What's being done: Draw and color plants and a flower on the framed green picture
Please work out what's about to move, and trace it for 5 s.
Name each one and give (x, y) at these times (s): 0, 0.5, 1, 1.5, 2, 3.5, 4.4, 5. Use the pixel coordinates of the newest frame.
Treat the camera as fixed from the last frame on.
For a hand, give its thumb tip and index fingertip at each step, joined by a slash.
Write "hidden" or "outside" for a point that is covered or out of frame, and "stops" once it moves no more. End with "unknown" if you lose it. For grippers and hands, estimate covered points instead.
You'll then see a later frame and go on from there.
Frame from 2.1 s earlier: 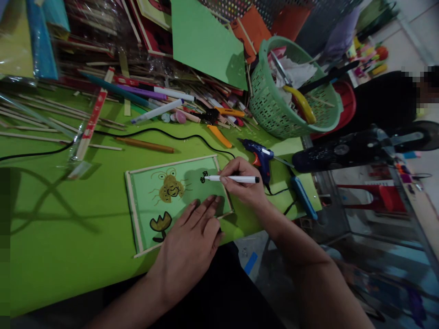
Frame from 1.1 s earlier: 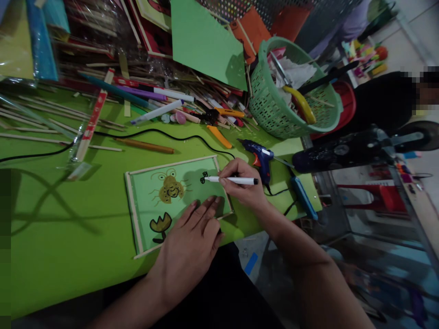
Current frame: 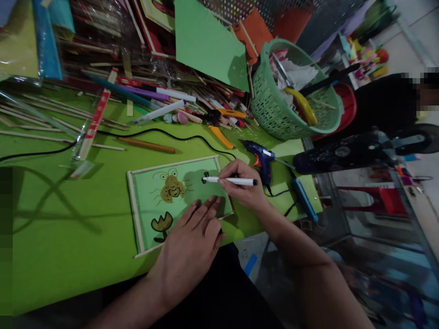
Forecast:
white marker with black end: (231, 181) (230, 181) (240, 175) (240, 178) stops
right hand: (218, 181)/(221, 181) (217, 182)/(221, 181) (229, 173)/(233, 173) (227, 177)/(232, 178) stops

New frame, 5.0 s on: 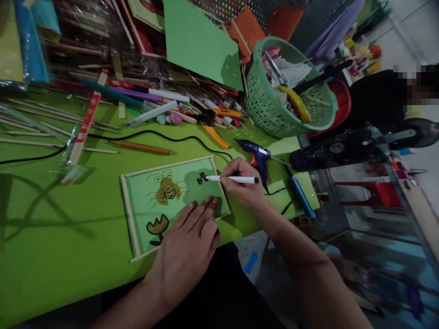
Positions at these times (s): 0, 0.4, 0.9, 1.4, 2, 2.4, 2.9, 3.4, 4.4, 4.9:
right hand: (220, 179)/(225, 179) (219, 180)/(224, 180) (226, 178)/(224, 172) (223, 186)/(225, 181) (219, 187)/(224, 186) (218, 188)/(223, 187) (220, 187)/(224, 188) (221, 188)/(225, 188) (223, 185)/(228, 184) (218, 188)/(223, 187)

